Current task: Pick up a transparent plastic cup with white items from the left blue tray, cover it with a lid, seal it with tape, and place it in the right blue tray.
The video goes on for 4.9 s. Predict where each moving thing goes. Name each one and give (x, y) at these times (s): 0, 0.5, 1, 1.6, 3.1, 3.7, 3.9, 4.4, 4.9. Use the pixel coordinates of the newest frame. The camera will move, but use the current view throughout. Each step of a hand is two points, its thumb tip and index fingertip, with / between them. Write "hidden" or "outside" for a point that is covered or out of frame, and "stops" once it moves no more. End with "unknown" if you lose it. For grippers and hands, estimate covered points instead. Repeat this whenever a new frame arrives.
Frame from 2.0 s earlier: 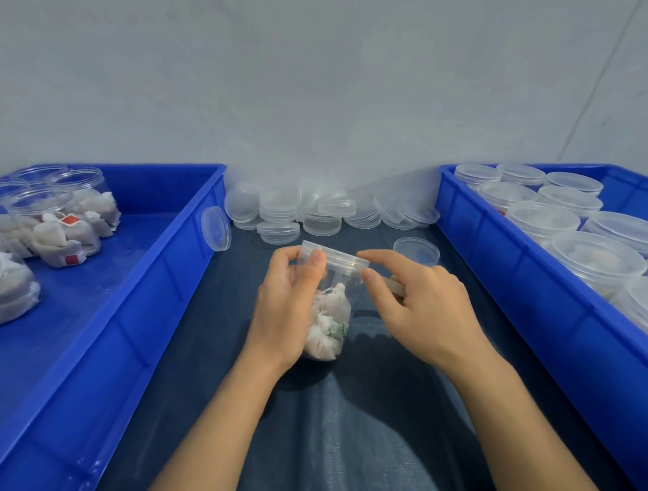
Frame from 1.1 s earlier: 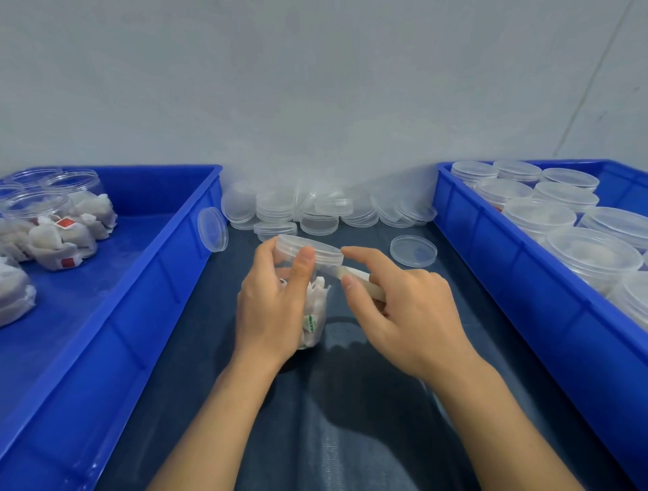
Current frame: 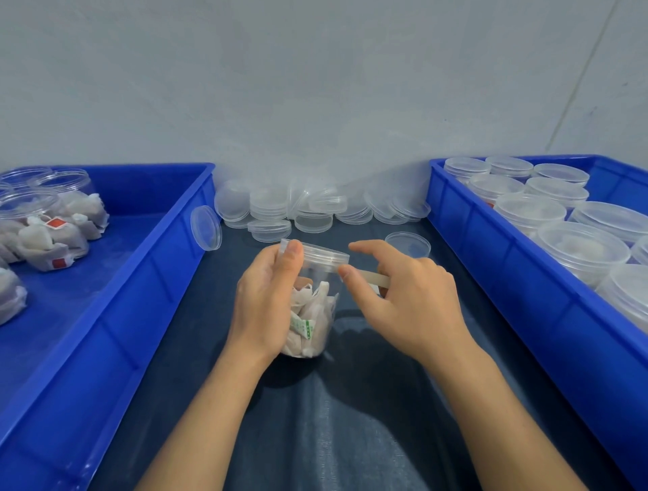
lidded clear cup of white sachets with green tag: (310, 302) (312, 308) (313, 301) (314, 302) (313, 287) (315, 285) (319, 286) (318, 285) (316, 302)
roll of clear tape: (373, 279) (377, 283) (360, 290) (378, 277) (376, 275) (372, 279) (371, 278) (369, 277) (378, 283)
left hand: (291, 240)/(310, 257) (299, 240)/(312, 256) (319, 256)/(295, 228) (333, 265)/(302, 232) (355, 280)/(291, 234) (354, 280)/(299, 227) (358, 283)/(300, 221) (361, 282)/(298, 228) (350, 282)/(307, 241)
right hand: (347, 267)/(349, 245) (346, 266)/(349, 256) (371, 269)/(347, 252) (366, 268)/(378, 268) (362, 274)/(378, 295) (363, 278)/(373, 300) (359, 281)/(371, 306) (362, 279)/(387, 304) (362, 279)/(406, 296)

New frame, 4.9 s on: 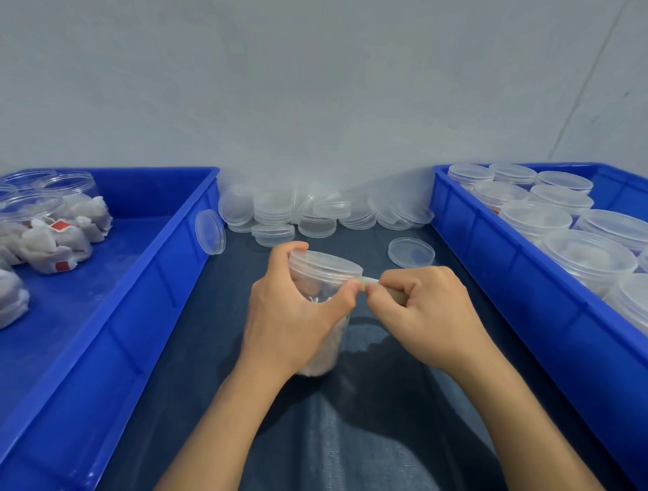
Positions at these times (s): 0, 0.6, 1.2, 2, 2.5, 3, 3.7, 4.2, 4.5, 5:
lidded clear cup of white sachets with green tag: (323, 309) (297, 302) (340, 309) (348, 316) (347, 315) (347, 318) (347, 319) (348, 318) (350, 318) (353, 318)
roll of clear tape: (387, 291) (428, 260) (381, 301) (388, 320) stops
left hand: (358, 288)/(314, 246) (267, 252)/(330, 265) (327, 264)/(314, 249) (343, 265)/(327, 253) (330, 269)/(326, 253) (351, 277)/(327, 252) (348, 286)/(327, 253) (333, 274)/(328, 257) (336, 272)/(330, 255) (334, 280)/(331, 255)
right hand: (370, 285)/(414, 303) (465, 249)/(485, 282) (367, 315)/(371, 326) (361, 272)/(354, 237) (368, 263)/(357, 238) (369, 270)/(357, 238) (373, 273)/(359, 238) (372, 268)/(358, 239) (372, 268)/(361, 237) (375, 264)/(359, 246)

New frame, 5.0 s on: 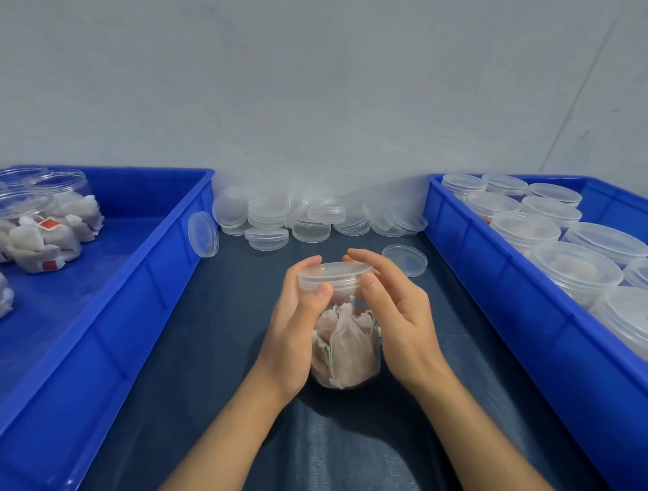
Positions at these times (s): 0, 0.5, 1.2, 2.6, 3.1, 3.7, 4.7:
lidded clear cup of white sachets with green tag: (342, 326) (349, 325) (411, 325) outside (623, 203) (614, 200) (614, 200)
left hand: (325, 286)/(323, 261) (329, 285)/(324, 261) (355, 311)/(325, 259) (623, 199)/(611, 191) (597, 212)/(587, 216) (410, 230)/(413, 214) outside/(8, 196)
right hand: (367, 271)/(351, 253) (371, 273)/(353, 257) (330, 296)/(348, 263) (629, 147)/(647, 134) (585, 202)/(591, 201) (432, 208)/(423, 201) (26, 253)/(33, 215)

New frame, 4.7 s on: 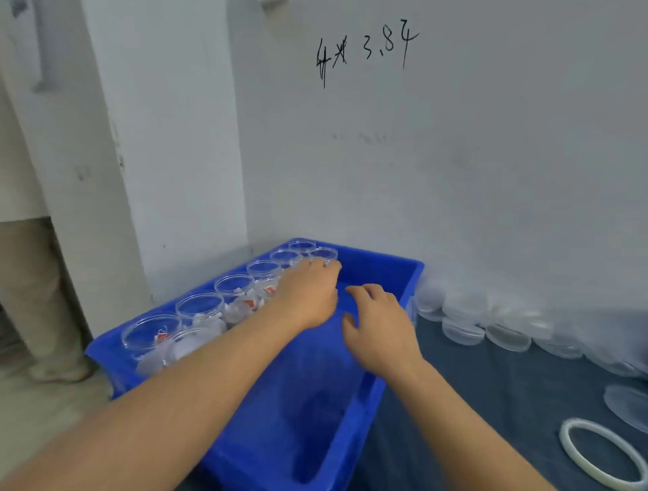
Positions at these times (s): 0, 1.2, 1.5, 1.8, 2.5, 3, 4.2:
clear cup of white sachets with red tags: hidden (452, 278) (529, 364) (538, 373) (529, 370) (532, 368) (545, 392)
round translucent plastic lid: (628, 407) (628, 407) (628, 407) (628, 407) (625, 399) (601, 343) (544, 340)
left hand: (331, 286)/(335, 273) (462, 280)/(476, 277) (545, 370)/(561, 387) (547, 375)/(555, 367) (552, 398)/(506, 341) (558, 399)/(512, 341) (538, 382)/(540, 359)
right hand: (349, 313)/(349, 289) (459, 283)/(465, 273) (527, 370)/(538, 359) (526, 387)/(559, 356) (592, 395)/(642, 387) (594, 298)/(576, 306) (568, 343)/(535, 336)

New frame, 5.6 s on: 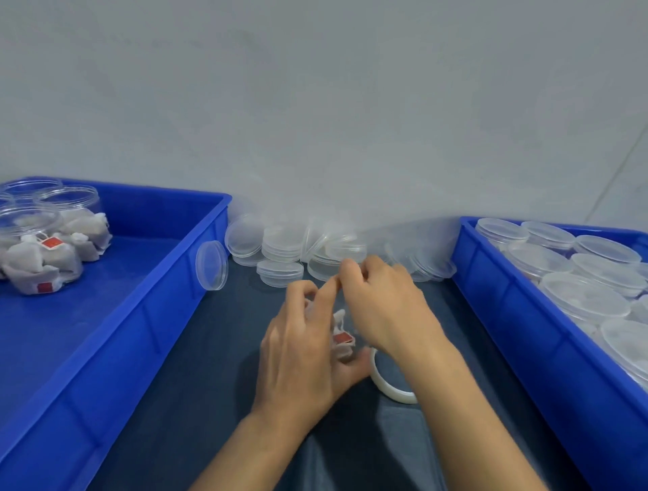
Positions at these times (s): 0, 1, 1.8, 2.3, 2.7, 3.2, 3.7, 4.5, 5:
roll of clear tape: (399, 375) (396, 368) (405, 313) (405, 313) (405, 335) (409, 327) (411, 315) (390, 312) (374, 310)
round translucent plastic lid: hidden (341, 295) (338, 288) (338, 288) (338, 288) (338, 288) (338, 288) (338, 288) (331, 284)
left hand: (369, 350)/(345, 277) (365, 355)/(315, 287) (371, 333)/(374, 320) (370, 335)/(375, 334) (357, 333)/(362, 335) (376, 341)/(374, 318) (338, 332)/(338, 311) (321, 315)/(327, 294) (334, 303)/(314, 281)
right hand: (346, 267)/(345, 288) (374, 393)/(397, 393) (393, 353)/(384, 347) (395, 355)/(388, 341) (399, 345)/(390, 311) (396, 347)/(384, 328) (378, 326)/(386, 296) (362, 313)/(371, 299) (383, 326)/(365, 285)

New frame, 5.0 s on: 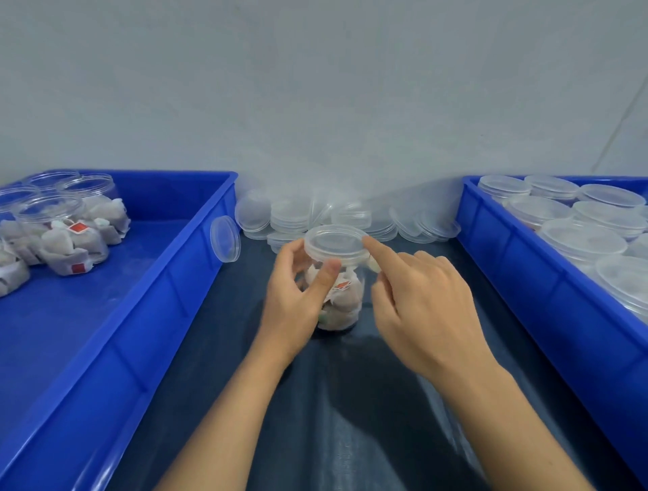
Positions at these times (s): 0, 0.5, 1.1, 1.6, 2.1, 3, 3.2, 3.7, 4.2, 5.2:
roll of clear tape: (379, 264) (409, 284) (417, 293) (421, 293) (432, 301) hidden hidden (421, 299) hidden hidden
clear cup of white sachets with red tags: (337, 280) (341, 303) (357, 319) (358, 307) (373, 325) (371, 320) (370, 327) (349, 329) (362, 333) (363, 337)
round translucent plastic lid: (337, 243) (349, 258) (361, 267) (362, 268) (370, 272) (372, 269) (371, 273) (354, 275) (369, 276) (366, 282)
left hand: (341, 258)/(322, 242) (338, 257)/(330, 259) (337, 253)/(328, 261) (387, 312)/(337, 250) (388, 311)/(342, 248) (392, 314)/(351, 267) (389, 292)/(358, 283) (360, 274)/(336, 279) (351, 259)/(361, 281) (343, 261)/(349, 264)
right hand: (386, 274)/(369, 241) (397, 281)/(385, 261) (391, 276)/(370, 262) (410, 283)/(392, 266) (405, 281)/(383, 267) (408, 276)/(389, 266) (405, 280)/(393, 278) (404, 286)/(384, 273) (401, 282)/(380, 274) (395, 287)/(374, 275)

